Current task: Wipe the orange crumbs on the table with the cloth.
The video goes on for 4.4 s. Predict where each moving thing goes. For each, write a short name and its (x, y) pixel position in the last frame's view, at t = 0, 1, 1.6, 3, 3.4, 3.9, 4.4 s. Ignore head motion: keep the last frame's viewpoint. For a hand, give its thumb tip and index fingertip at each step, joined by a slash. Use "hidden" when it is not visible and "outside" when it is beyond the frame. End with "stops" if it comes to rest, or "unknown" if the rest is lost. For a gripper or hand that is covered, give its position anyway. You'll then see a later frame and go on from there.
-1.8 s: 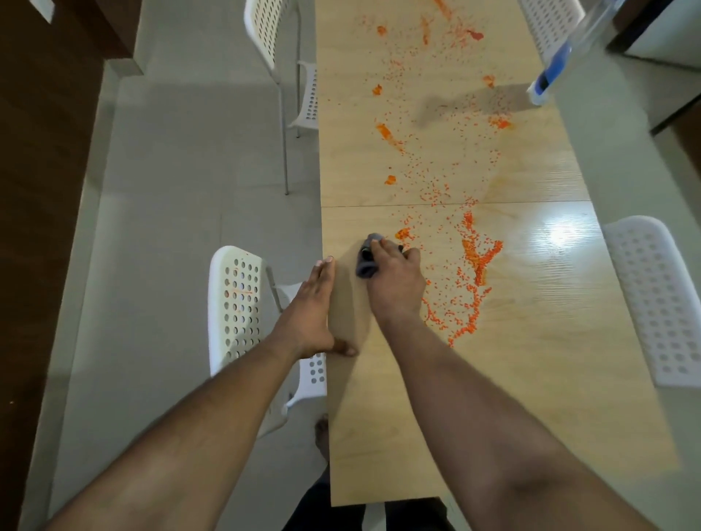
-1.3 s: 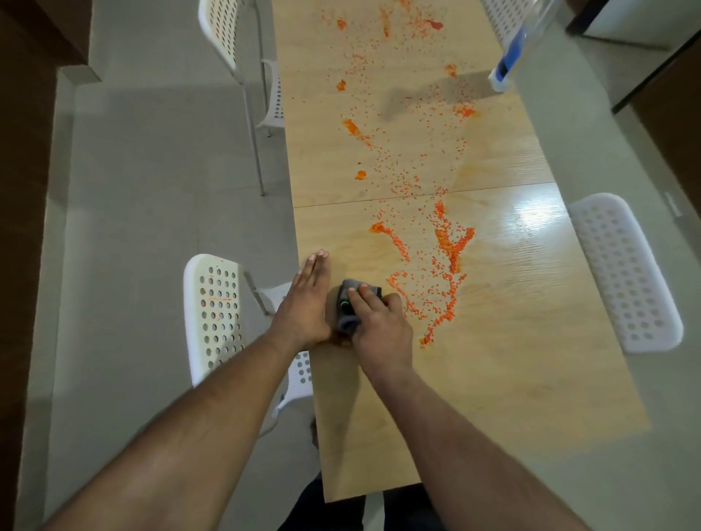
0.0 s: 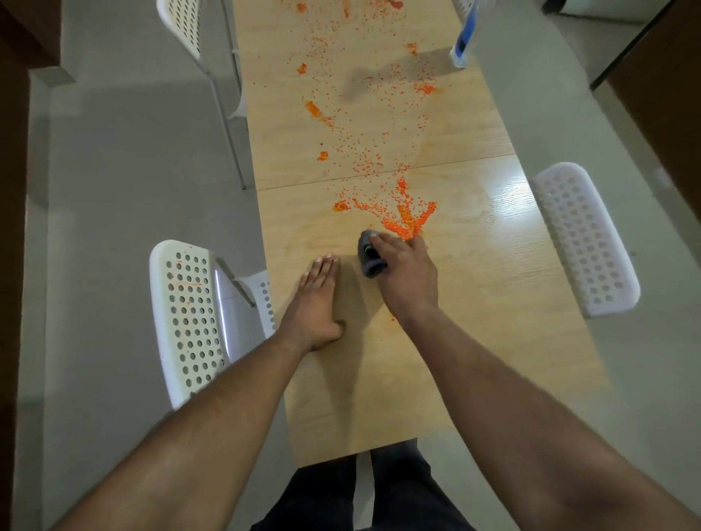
grey and green cloth: (373, 253) (407, 304) (418, 237) (406, 189) (403, 182) (385, 182) (388, 236)
orange crumbs: (403, 217) (409, 227) (417, 205) (395, 172) (398, 140) (396, 141) (382, 141)
left hand: (341, 323)/(333, 255) (362, 318)/(344, 264) (400, 271)/(351, 231) (387, 241)/(321, 194) (387, 241)/(320, 192) (382, 245)/(320, 193) (367, 249)/(318, 189)
right hand: (391, 263)/(375, 234) (423, 318)/(409, 293) (432, 243)/(418, 231) (422, 195)/(404, 184) (423, 188)/(400, 169) (402, 186)/(381, 174) (406, 241)/(382, 229)

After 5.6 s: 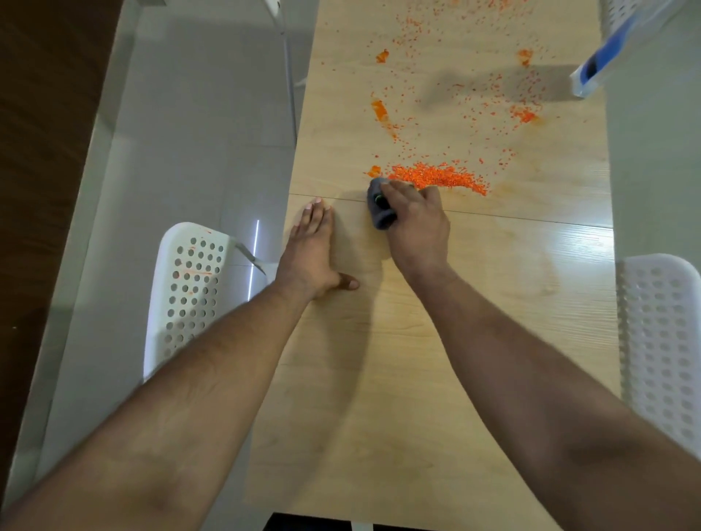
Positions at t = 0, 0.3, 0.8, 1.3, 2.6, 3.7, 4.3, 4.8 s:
grey and green cloth: (382, 203) (357, 242) (383, 166) (419, 169) (497, 193) (479, 156) (540, 236) (569, 253)
orange crumbs: (434, 177) (431, 176) (451, 171) (443, 150) (460, 141) (444, 141) stops
left hand: (362, 286)/(320, 202) (342, 259)/(312, 188) (345, 262)/(320, 177) (388, 245)/(350, 174) (473, 212)/(421, 164) (467, 214)/(417, 164) (493, 261)/(463, 210) (482, 273)/(466, 219)
right hand: (402, 215)/(389, 183) (375, 259)/(362, 229) (404, 176)/(390, 143) (440, 176)/(427, 154) (524, 204)/(505, 180) (510, 160)/(491, 135) (565, 255)/(546, 232) (582, 256)/(587, 233)

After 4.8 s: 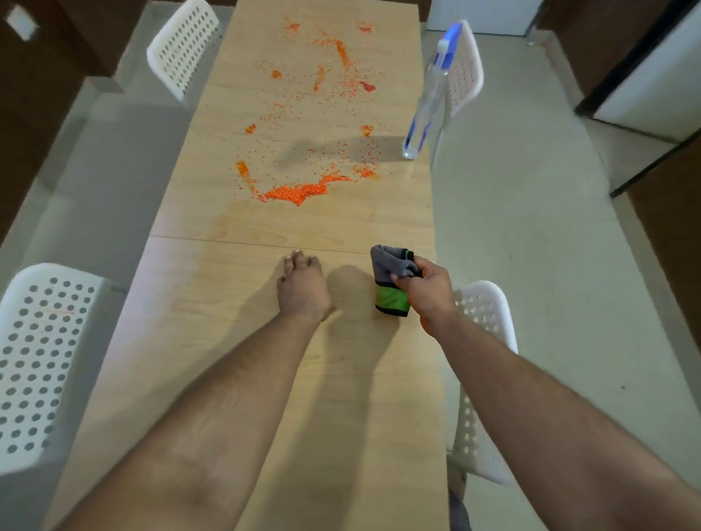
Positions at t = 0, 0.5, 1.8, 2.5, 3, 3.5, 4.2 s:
grey and green cloth: (392, 278) (399, 276) (395, 217) (387, 196) stops
clear spray bottle with blue nozzle: (432, 94) (432, 94) (432, 94) (432, 94) (423, 92) (429, 104) (353, 338)
left hand: (324, 301)/(307, 254) (372, 332)/(327, 291) (396, 230)/(351, 218) (398, 230)/(352, 216) (416, 223)/(351, 213) (423, 226)/(365, 228) (409, 412)/(343, 464)
right hand: (392, 278)/(391, 258) (411, 271)/(401, 263) (424, 211)/(403, 200) (427, 186)/(409, 169) (416, 135)/(425, 116) (429, 146)/(429, 126) (390, 372)/(359, 338)

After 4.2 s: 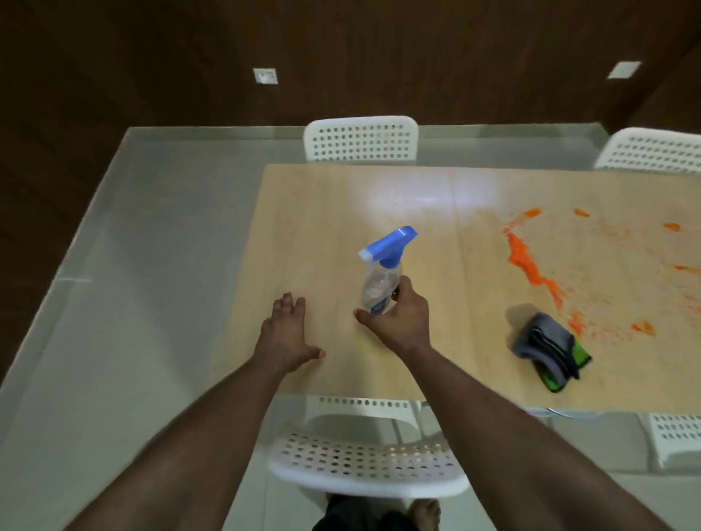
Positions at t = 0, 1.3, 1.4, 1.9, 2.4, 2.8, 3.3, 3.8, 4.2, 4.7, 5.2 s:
grey and green cloth: (551, 350) (551, 350) (551, 350) (551, 350) (538, 338) (563, 329) (561, 381) (606, 345) (622, 353) (653, 366) (668, 305)
clear spray bottle with blue nozzle: (383, 274) (287, 279) stops
left hand: (326, 349)/(296, 292) (302, 333)/(286, 320) (326, 335)/(312, 323) (510, 369)/(490, 306) (543, 388)/(520, 318) (549, 381)/(528, 319) (559, 369)/(547, 315) (576, 363)/(551, 308) (605, 364)/(575, 305) (648, 355)/(616, 292) (644, 358)/(615, 285)
right hand: (358, 313)/(385, 289) (298, 315)/(323, 265) (322, 318)/(344, 270) (518, 342)/(527, 314) (558, 359)/(560, 330) (591, 347)/(577, 322) (586, 416)/(581, 372) (636, 363)/(623, 336) (649, 377)/(638, 349) (682, 391)/(675, 358) (700, 321)/(694, 293)

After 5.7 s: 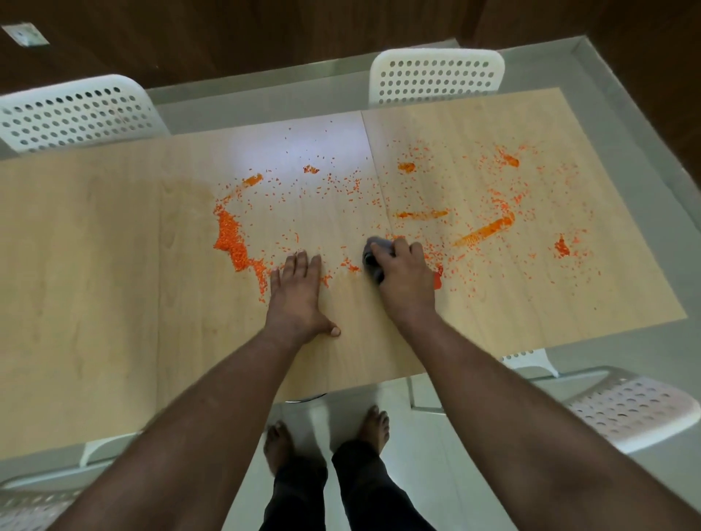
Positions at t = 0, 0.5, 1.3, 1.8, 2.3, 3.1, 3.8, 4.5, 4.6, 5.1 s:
grey and green cloth: (376, 257) (323, 317) (292, 296) (298, 273) (258, 346) (265, 286) (227, 269) (217, 250) (233, 230) (192, 252)
orange crumbs: (232, 241) (232, 241) (232, 241) (232, 241) (232, 241) (232, 241) (224, 236) (240, 229) (233, 216) (252, 202)
left hand: (342, 328)/(312, 251) (324, 332)/(285, 256) (283, 343)/(231, 263) (265, 289)/(254, 284) (241, 315)/(208, 265) (221, 287)/(231, 283) (209, 303)/(179, 248) (212, 288)/(180, 223) (213, 288)/(181, 223) (202, 259)/(173, 210)
right hand: (382, 271)/(378, 247) (329, 343)/(325, 311) (310, 314)/(300, 289) (319, 289)/(308, 258) (277, 363)/(267, 336) (289, 310)/(280, 275) (243, 283)/(244, 261) (235, 274)/(234, 248) (246, 245)/(247, 223) (218, 284)/(209, 252)

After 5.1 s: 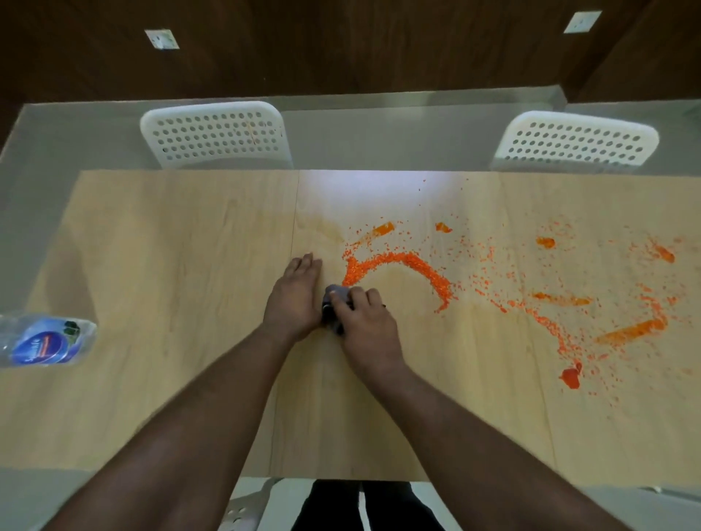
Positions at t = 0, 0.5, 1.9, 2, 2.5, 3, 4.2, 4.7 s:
grey and green cloth: (334, 305) (384, 260) (379, 212) (398, 213) (386, 186) (413, 185) (468, 167) (459, 190)
orange crumbs: (392, 259) (398, 240) (446, 218) stops
left hand: (334, 309)/(313, 254) (332, 304)/(305, 234) (349, 258)/(324, 190) (356, 251)/(334, 185) (374, 234)/(355, 173) (395, 225)/(383, 166) (419, 223)/(421, 170) (419, 220)/(418, 180)
right hand: (345, 337)/(341, 303) (388, 275)/(393, 243) (380, 228)/(389, 201) (397, 229)/(409, 203) (391, 200)/(393, 179) (415, 202)/(429, 173) (469, 182)/(480, 166) (463, 204)/(477, 185)

